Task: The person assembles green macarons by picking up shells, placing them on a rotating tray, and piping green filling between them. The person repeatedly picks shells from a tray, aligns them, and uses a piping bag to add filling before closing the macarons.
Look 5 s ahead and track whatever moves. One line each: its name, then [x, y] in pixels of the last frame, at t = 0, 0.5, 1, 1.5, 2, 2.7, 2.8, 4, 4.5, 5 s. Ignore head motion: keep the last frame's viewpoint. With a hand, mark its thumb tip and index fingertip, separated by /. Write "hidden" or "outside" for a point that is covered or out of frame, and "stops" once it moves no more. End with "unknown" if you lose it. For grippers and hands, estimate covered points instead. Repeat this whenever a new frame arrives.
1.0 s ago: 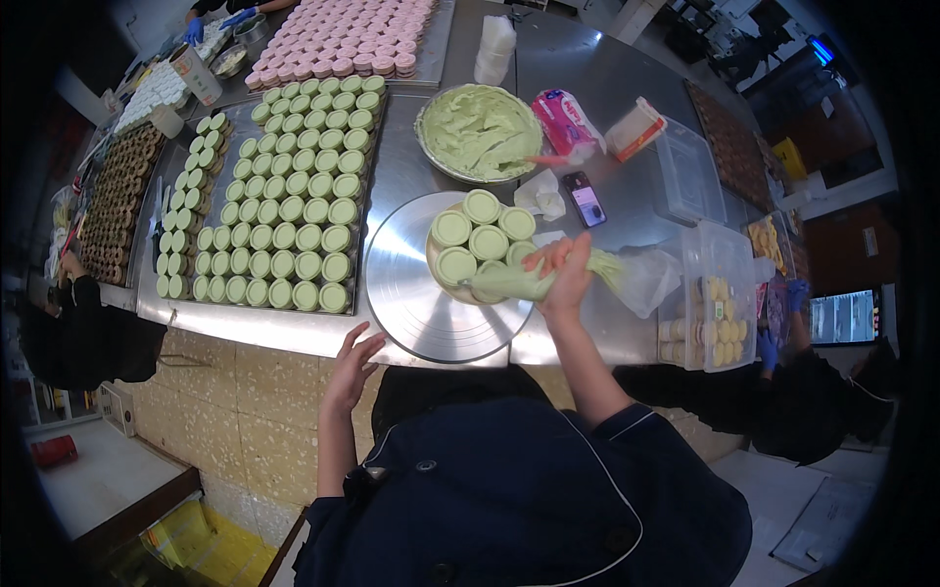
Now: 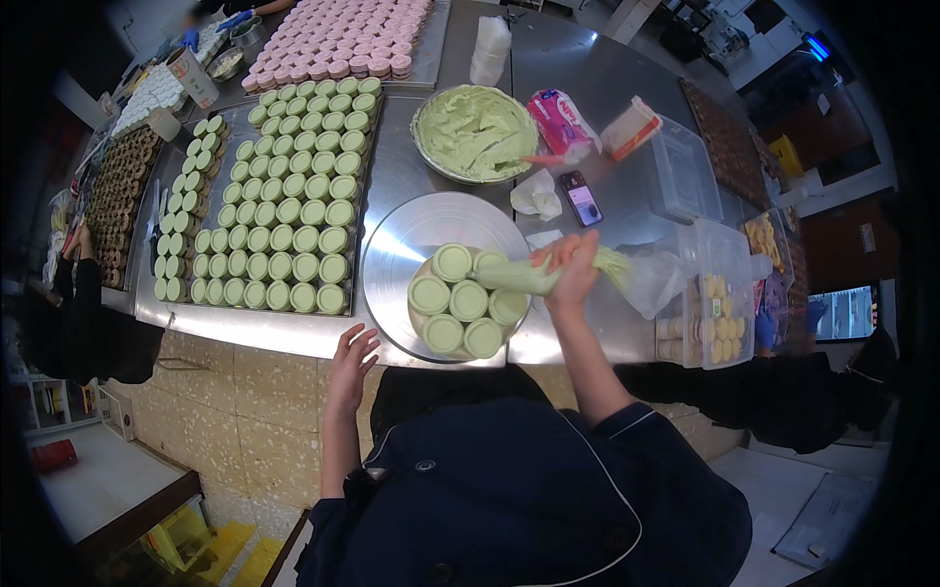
piping bag with green filling: [566, 273] [643, 286] [570, 294] [581, 293] stops
green cream dessert jar: [507, 305] [507, 305] [507, 305] [489, 319] [464, 321] [314, 388] [294, 397] [137, 309] [138, 268] [146, 265]
green cream dessert jar: [491, 264] [491, 264] [491, 264] [492, 295] [496, 296] [547, 275] [534, 275] [216, 123] [246, 135] [257, 140]
left hand: [363, 338]/[362, 325] [387, 329]/[375, 305] [395, 329]/[371, 310] [451, 320]/[399, 318] [445, 310]/[397, 309] [381, 359]/[341, 339] [366, 369]/[327, 347] [179, 339]/[162, 337] [171, 304]/[156, 296] [172, 298]/[158, 288]
right hand: [599, 232]/[567, 261] [663, 284]/[649, 276] [582, 301]/[564, 295] [466, 312]/[490, 269] [466, 305]/[500, 262] [564, 280]/[590, 243] [555, 279]/[585, 241] [238, 137]/[233, 117] [272, 143]/[253, 146] [274, 146]/[265, 147]

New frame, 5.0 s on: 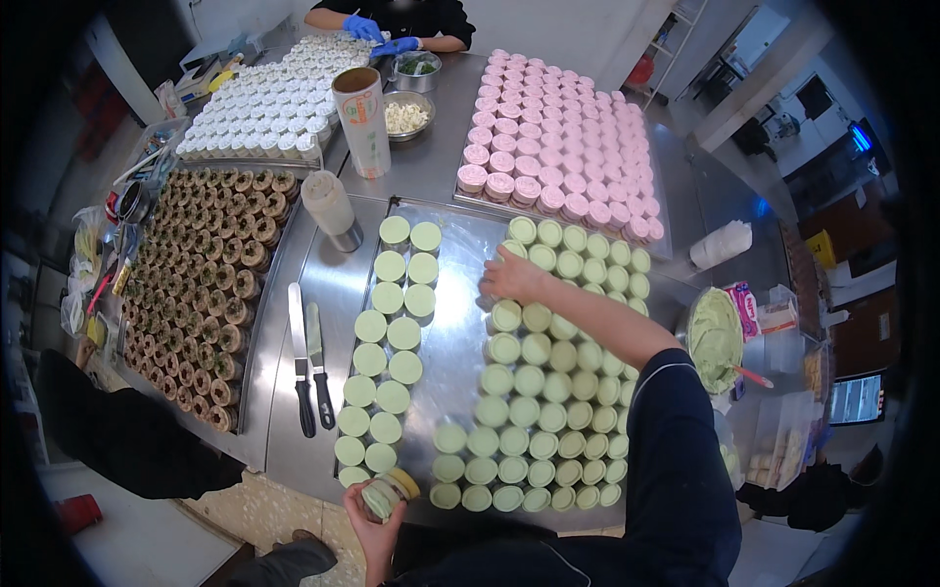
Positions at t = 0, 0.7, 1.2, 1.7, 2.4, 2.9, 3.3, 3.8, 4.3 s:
green cream dessert jar: [388, 495] [447, 393] [461, 398] stops
green cream dessert jar: [496, 285] [505, 319] stops
green cream dessert jar: [692, 497] [692, 497] [692, 497] [692, 497] [692, 498] [699, 513] [712, 530] [704, 507] [655, 517]
green cream dessert jar: [702, 472] [702, 472] [702, 472] [702, 472] [702, 472] [701, 477] [690, 479] [587, 471] [458, 364]
left hand: [404, 506]/[362, 486] [461, 398]/[435, 369] [464, 411]/[446, 368] [444, 379]/[436, 350] [651, 482]/[667, 453] [681, 484]/[696, 445] [678, 478]/[676, 442] [572, 469]/[560, 436] [462, 368]/[447, 340]
right hand: [508, 291]/[491, 287] [589, 326]/[587, 301] [646, 485]/[648, 473] [581, 535]/[598, 508] [660, 491]/[690, 495] [672, 508]/[698, 507] [693, 530]/[711, 532] [696, 511]/[715, 498] [647, 520]/[676, 505]

